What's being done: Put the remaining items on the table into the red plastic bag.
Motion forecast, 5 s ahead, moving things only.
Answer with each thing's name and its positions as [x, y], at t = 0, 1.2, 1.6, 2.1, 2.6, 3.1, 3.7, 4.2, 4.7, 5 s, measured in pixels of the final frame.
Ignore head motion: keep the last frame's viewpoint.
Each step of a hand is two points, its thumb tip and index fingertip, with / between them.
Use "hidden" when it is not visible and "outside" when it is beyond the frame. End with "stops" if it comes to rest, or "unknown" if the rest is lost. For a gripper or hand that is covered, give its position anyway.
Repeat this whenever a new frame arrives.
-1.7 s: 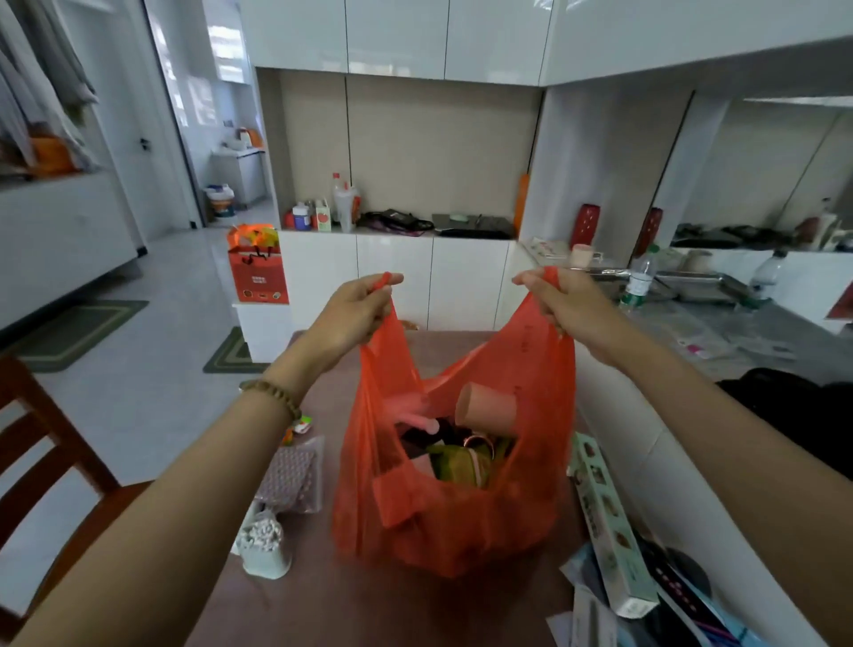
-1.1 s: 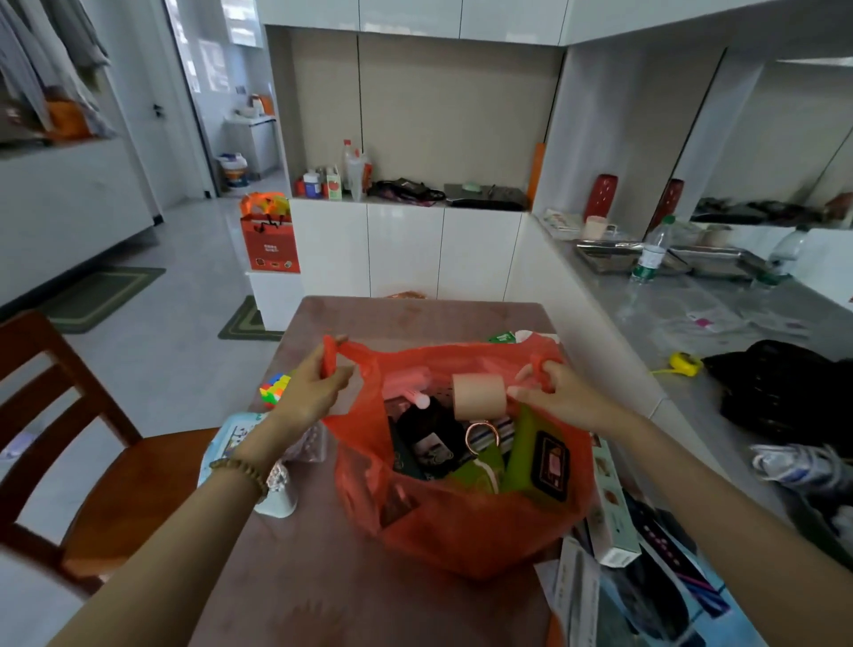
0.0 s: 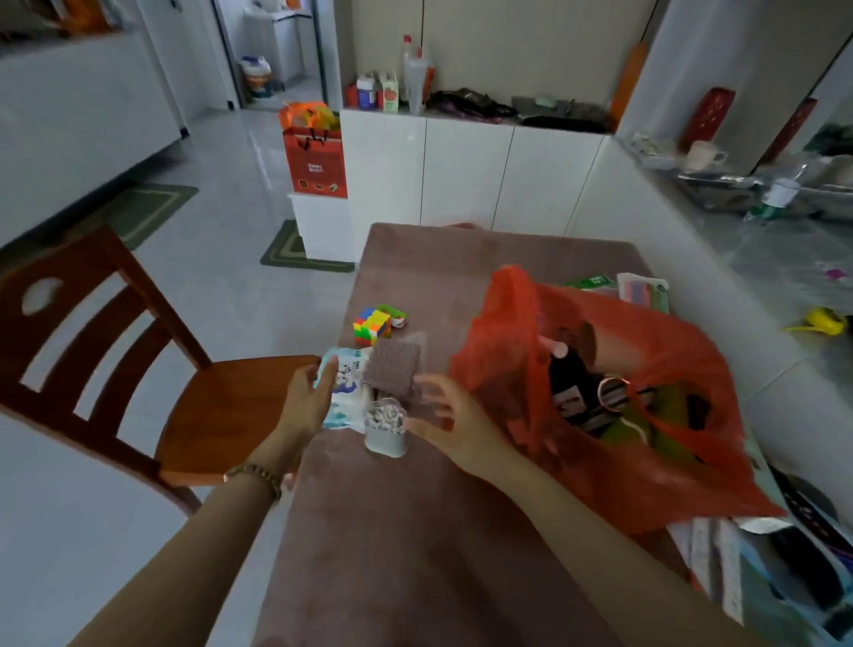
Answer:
red plastic bag: [606, 407] [606, 407] [606, 407] [604, 416] [584, 414] [574, 416] [583, 421] stops
cotton swab container: [386, 426] [421, 408] [627, 335] [588, 405] [644, 398] [596, 421] [583, 404] stops
bubble-wrapped packet with swab bag: [393, 365] [393, 365] [393, 365] [393, 365] [393, 365] [393, 365] [393, 365] [393, 365] [406, 363] [351, 375]
left hand: [342, 349]/[338, 374] [409, 376]/[423, 391] [548, 298]/[516, 283] [515, 341]/[525, 339] [663, 396]/[668, 366] [592, 411]/[601, 385] [463, 235]/[484, 242] [340, 373]/[329, 373] [338, 379]/[334, 386] [339, 348]/[344, 367]
right hand: [409, 429]/[414, 388] [407, 433]/[430, 383] [698, 355]/[614, 301] [578, 421]/[589, 397] [611, 442]/[623, 430] [757, 416]/[752, 432] [604, 258]/[559, 264] [389, 360]/[436, 359] [385, 350]/[396, 359] [332, 363]/[371, 375]

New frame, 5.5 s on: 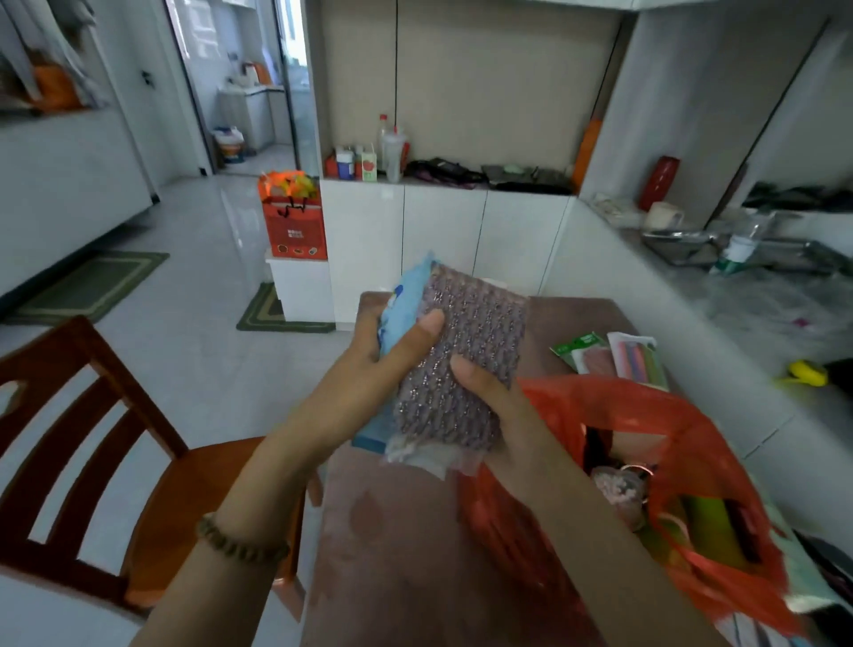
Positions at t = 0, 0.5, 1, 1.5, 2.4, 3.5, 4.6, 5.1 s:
red plastic bag: [633, 500] [633, 500] [615, 507] [602, 497] [572, 457] [572, 457] [585, 497] [590, 479]
blue wet wipes pack: [400, 347] [683, 401] [572, 449] [550, 398] stops
bubble-wrapped packet with swab bag: [460, 363] [821, 398] [647, 430] hidden hidden hidden hidden hidden
multicolored puzzle cube: [375, 409] [375, 409] [375, 409] [375, 409] [376, 404] [409, 296] [585, 452] [596, 446]
small green and white case: [392, 393] [392, 393] [392, 393] [392, 393] [392, 393] [445, 287] [615, 414] hidden
left hand: [435, 301]/[421, 297] [609, 446]/[534, 410] [580, 366]/[596, 333] [553, 384]/[555, 353] [387, 387]/[359, 381] [413, 292]/[421, 303] [500, 390]/[503, 407] [585, 348]/[557, 333]
right hand: [443, 365]/[444, 325] outside/[744, 381] [645, 418]/[596, 426] [635, 432]/[617, 414] [401, 367]/[403, 375] [448, 286]/[426, 296] [608, 405]/[602, 398] [705, 387]/[689, 386]

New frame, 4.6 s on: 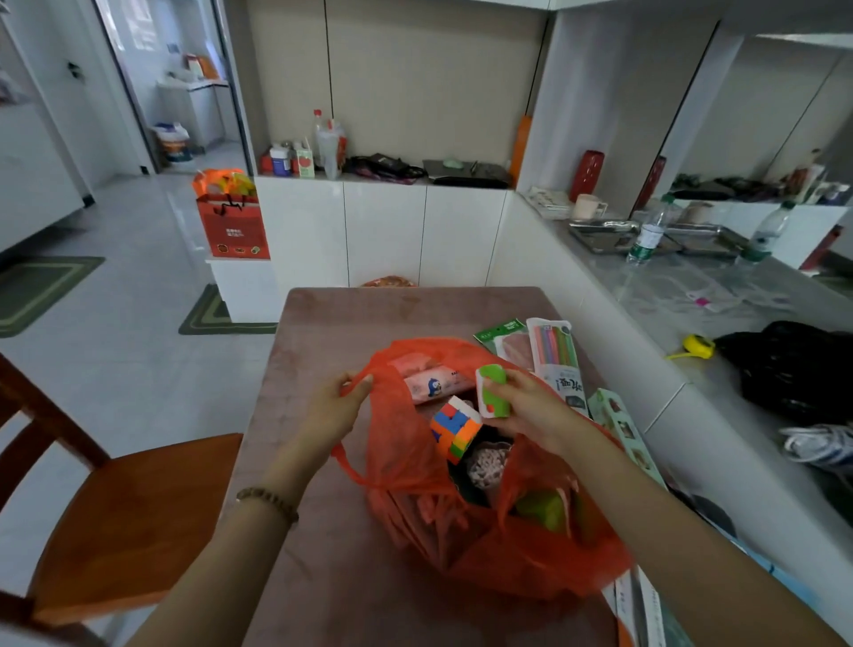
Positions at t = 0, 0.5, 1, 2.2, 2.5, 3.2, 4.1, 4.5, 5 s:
red plastic bag: [482, 474] [492, 457] [492, 457] [492, 457] [492, 457] [492, 457] [524, 482] [513, 477] [519, 471]
pack of colored straws: [557, 360] [557, 360] [557, 360] [555, 327] [584, 295] [431, 385] [508, 505] [540, 422] [526, 417]
flat pink and green packets: [508, 344] [508, 344] [508, 344] [525, 312] [550, 277] [495, 353] [623, 541] [612, 449] [572, 439]
left hand: [372, 373]/[375, 390] [449, 328]/[432, 316] [550, 315]/[533, 327] [546, 313]/[524, 324] [581, 271]/[574, 274] [433, 345]/[413, 326] [548, 475]/[518, 480] [563, 387]/[545, 413] [537, 446]/[534, 379]
right hand: [482, 383]/[482, 377] [565, 360]/[558, 361] [602, 341]/[607, 348] [550, 325]/[546, 328] [582, 283]/[579, 270] [561, 428]/[530, 479] [704, 353]/[678, 360] [687, 346]/[642, 345] [643, 369]/[606, 365]

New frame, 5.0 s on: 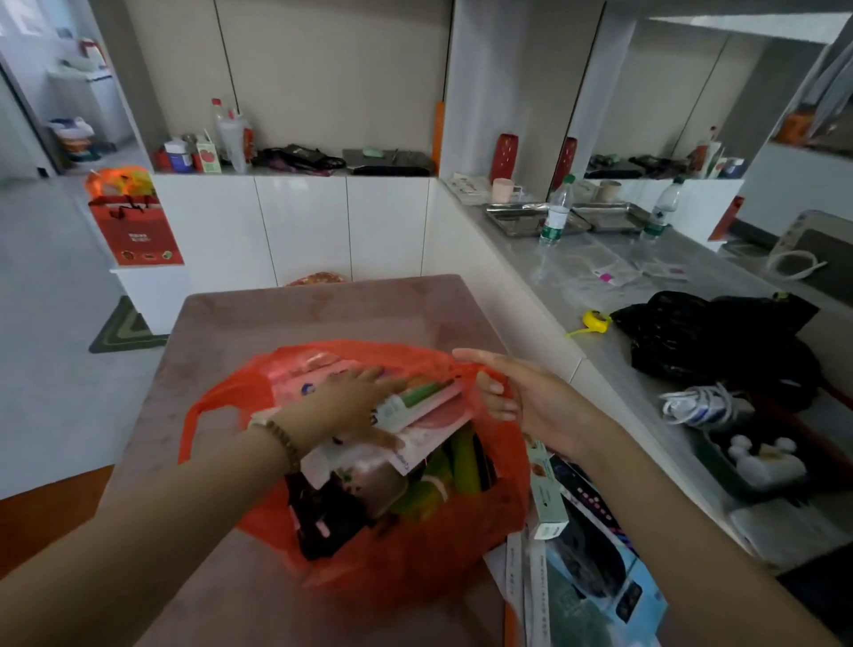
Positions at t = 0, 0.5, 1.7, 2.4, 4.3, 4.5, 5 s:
red plastic bag: [373, 474] [395, 471] [395, 471] [382, 486] [404, 486] stops
pack of colored straws: [393, 414] [310, 379] stops
flat pink and green packets: [424, 434] [429, 402] stops
long pale green foil box: [542, 487] [542, 487] [430, 317] [323, 423] [353, 417] stops
blue eye mask package: [600, 547] [600, 547] [600, 547] [600, 547] [548, 529] [549, 526] [614, 520]
left hand: [402, 443]/[407, 373] [442, 325]/[438, 312] [472, 362]/[478, 365] [238, 471]/[278, 435] [550, 595]/[515, 574] [546, 596]/[525, 563] [529, 575]/[507, 568]
right hand: [480, 357]/[450, 355] [543, 351]/[518, 364] [534, 395]/[512, 401] [559, 346]/[553, 368] [583, 535]/[609, 519] [562, 538]/[574, 520] [657, 539]/[662, 546]

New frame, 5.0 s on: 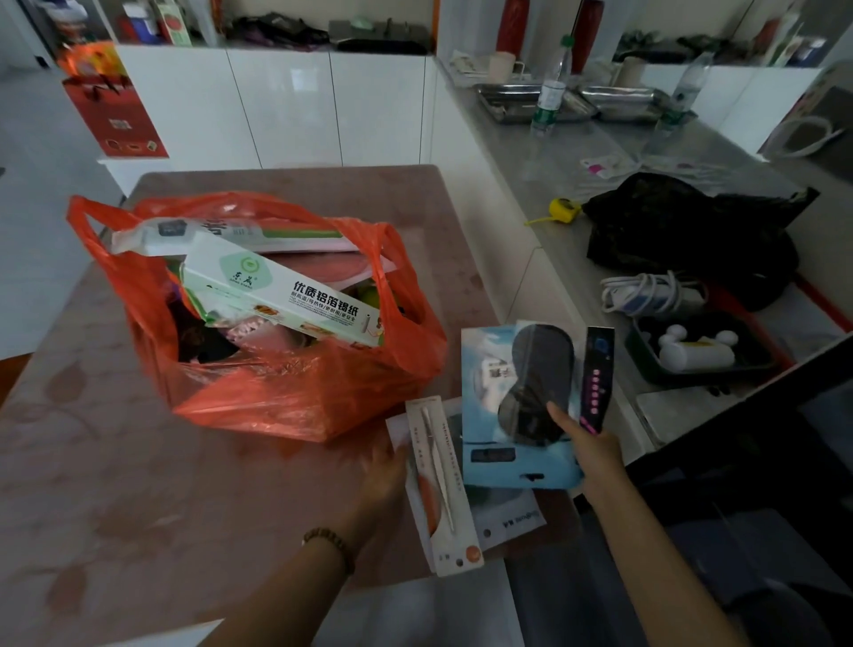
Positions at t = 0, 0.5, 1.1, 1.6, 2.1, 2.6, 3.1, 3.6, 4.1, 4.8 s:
red plastic bag: [273, 327] [273, 327] [273, 327] [273, 327] [273, 327] [276, 317] [243, 306] [244, 309] [243, 310] [231, 276]
blue eye mask package: [533, 404] [456, 466] [569, 372] [224, 168] outside outside [265, 239] [250, 236] stops
white and orange carded tool: [443, 484] [452, 552] [532, 498] [258, 371] outside outside [229, 276] [90, 223] [90, 223] hidden
white flat pouch: [496, 507] [507, 415] [489, 317] [456, 144] [242, 142] [304, 368] hidden hidden hidden hidden
left hand: [409, 432]/[403, 431] [433, 451]/[414, 445] [563, 403]/[551, 361] [273, 192]/[291, 180] [16, 148]/[46, 141] [66, 268]/[154, 282] [287, 213]/[281, 217] [196, 144]/[161, 109] [96, 227]/[83, 281] outside/[8, 48]
right hand: [547, 411]/[557, 421] [465, 476]/[504, 461] [581, 401]/[576, 369] [310, 198]/[354, 196] [328, 263]/[379, 263] [377, 133]/[352, 151] [313, 156]/[310, 164] [255, 174]/[267, 161] [254, 172]/[245, 162] [222, 54]/[243, 33]

